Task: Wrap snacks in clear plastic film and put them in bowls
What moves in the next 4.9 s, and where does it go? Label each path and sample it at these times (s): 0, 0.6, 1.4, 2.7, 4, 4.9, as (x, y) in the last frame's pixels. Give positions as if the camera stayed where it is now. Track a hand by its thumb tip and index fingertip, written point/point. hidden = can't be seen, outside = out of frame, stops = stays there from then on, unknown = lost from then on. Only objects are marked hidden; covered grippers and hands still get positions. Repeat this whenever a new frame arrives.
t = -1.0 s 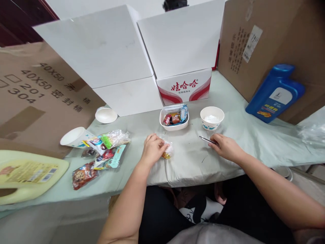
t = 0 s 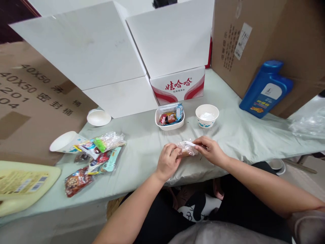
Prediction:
orange snack packet: (186, 150) (185, 149) (186, 146) (183, 149) (169, 113) (167, 111)
clear plastic film: (186, 148) (185, 146) (182, 146) (173, 150) (179, 154) (184, 155)
silver pen-shaped cutter: (197, 146) (220, 136) stops
left hand: (181, 154)/(182, 151) (178, 148)/(177, 147) (149, 144)/(152, 145) (196, 168)/(195, 170) (168, 116)/(167, 105) (183, 177)/(180, 170)
right hand: (194, 147)/(192, 145) (207, 139)/(206, 132) (209, 133)/(209, 132) (197, 155)/(189, 150) (198, 147)/(199, 148) (208, 169)/(205, 158)

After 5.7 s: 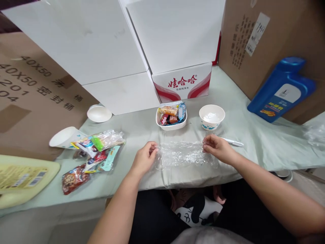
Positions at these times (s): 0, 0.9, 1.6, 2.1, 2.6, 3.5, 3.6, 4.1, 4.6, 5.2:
clear plastic film: (182, 154) (182, 157) (181, 157) (181, 154) (182, 149) (183, 153) (185, 152) (196, 156) (194, 150) (192, 154)
left hand: (156, 149)/(157, 146) (184, 167)/(186, 151) (167, 178)/(169, 166) (159, 157)/(161, 158) (159, 148)/(159, 145) (187, 166)/(188, 155) (191, 170)/(192, 158) (190, 171)/(198, 158) (191, 170)/(198, 159) (191, 172)/(198, 167)
right hand: (204, 146)/(203, 144) (196, 159)/(192, 146) (196, 177)/(189, 155) (206, 167)/(202, 167) (203, 144)/(205, 144) (209, 156)/(205, 157) (211, 161)/(207, 162) (192, 147)/(186, 147) (190, 134)/(188, 132) (188, 149)/(183, 142)

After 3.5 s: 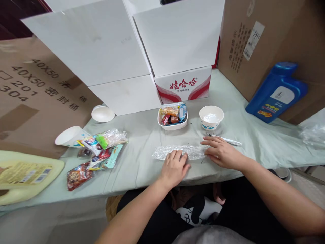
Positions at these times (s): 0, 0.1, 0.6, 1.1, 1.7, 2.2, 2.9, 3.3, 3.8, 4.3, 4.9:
clear plastic film: (184, 152) (185, 151) (197, 155) (195, 149) (192, 153) (192, 150) (189, 152) (184, 154) (203, 114) hidden hidden
beige snack bar packet with green ends: (111, 139) (111, 139) (111, 139) (111, 139) (111, 139) (111, 139) (111, 139) (111, 139) (111, 139) (111, 139) (125, 133)
clear plastic film: (114, 138) (114, 138) (114, 138) (114, 138) (114, 138) (114, 138) (114, 138) (114, 138) (114, 138) (114, 138) (127, 132)
left hand: (188, 164)/(188, 154) (192, 168)/(193, 157) (191, 168)/(198, 156) (191, 168)/(198, 157) (191, 169)/(198, 165) (187, 158)/(190, 158) (184, 148)/(183, 145) (177, 148)/(180, 148) (175, 148)/(177, 147) (144, 139)/(142, 133) (124, 139)/(124, 136)
right hand: (209, 154)/(205, 156) (211, 158)/(207, 160) (193, 146)/(187, 146) (191, 133)/(188, 132) (189, 148)/(184, 141) (192, 163)/(186, 149) (191, 152)/(190, 138) (189, 160)/(182, 152) (203, 118)/(202, 118) (205, 123)/(208, 117) (218, 134)/(217, 127)

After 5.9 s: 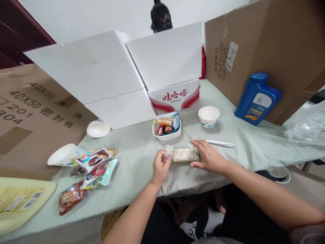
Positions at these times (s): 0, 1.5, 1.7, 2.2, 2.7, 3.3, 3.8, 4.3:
beige snack bar packet with green ends: (185, 155) (185, 152) (187, 151) (186, 157) (182, 153) (172, 153) (156, 124) (155, 129)
clear plastic film: (181, 154) (183, 156) (185, 155) (183, 159) (182, 169) (181, 171) (176, 159) (185, 157)
left hand: (169, 157)/(168, 157) (175, 165)/(182, 160) (180, 163)/(185, 154) (181, 168)/(179, 154) (176, 160)/(176, 152) (168, 158)/(167, 147) (159, 128)/(155, 127) (183, 160)/(181, 145)
right hand: (193, 157)/(191, 141) (191, 166)/(186, 162) (194, 163)/(190, 163) (196, 160)/(196, 155) (195, 166)/(193, 147) (195, 166)/(193, 149) stops

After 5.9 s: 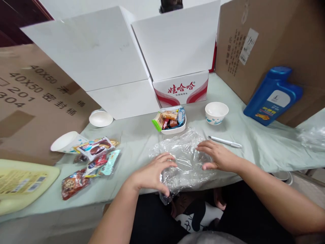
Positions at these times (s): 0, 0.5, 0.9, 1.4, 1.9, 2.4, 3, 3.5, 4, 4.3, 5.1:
clear plastic film: (183, 161) (183, 157) (184, 155) (183, 152) (184, 152) (184, 152) (181, 150) (181, 152) (184, 152) (189, 161) (187, 154)
left hand: (171, 193)/(179, 167) (169, 179)/(171, 182) (160, 154)/(164, 148) (163, 149)/(160, 145) (162, 146)/(159, 143) (185, 169)/(183, 149) (158, 155)/(160, 156) (161, 149)/(160, 141) (180, 163)/(180, 153) (197, 178)/(196, 161) (186, 158)/(177, 141)
right hand: (202, 168)/(195, 150) (213, 171)/(210, 174) (205, 151)/(205, 152) (203, 145)/(202, 141) (203, 143)/(204, 137) (195, 174)/(189, 153) (207, 153)/(204, 155) (198, 153)/(197, 142) (204, 154)/(199, 144) (205, 174)/(195, 164) (195, 165)/(189, 152)

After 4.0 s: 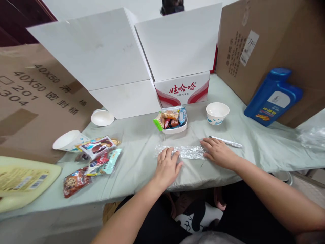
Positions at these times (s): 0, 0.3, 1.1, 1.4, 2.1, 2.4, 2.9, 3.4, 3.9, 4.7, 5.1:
clear plastic film: (185, 152) (190, 161) (188, 154) (190, 155) (191, 157) (196, 165) (194, 154) (192, 155) (195, 139) hidden hidden
white, blue and brown snack packet: (97, 146) (97, 146) (97, 146) (97, 146) (97, 146) (97, 146) (97, 146) (97, 146) (97, 146) (96, 148) (114, 136)
left hand: (182, 163)/(181, 152) (198, 178)/(197, 161) (187, 158)/(178, 141) (188, 156)/(189, 149) (190, 160)/(193, 152) (194, 167)/(198, 163) (184, 161)/(192, 149) (184, 160)/(191, 159) (186, 162)/(192, 162) (105, 142)/(86, 144) (121, 144)/(109, 133)
right hand: (204, 154)/(199, 144) (207, 174)/(197, 164) (196, 165)/(190, 152) (197, 172)/(191, 160) (197, 168)/(194, 168) (199, 172)/(195, 169) (197, 152)/(198, 152) (197, 162)/(189, 156) (203, 140)/(196, 139) (219, 137)/(223, 134) (220, 139)/(222, 138)

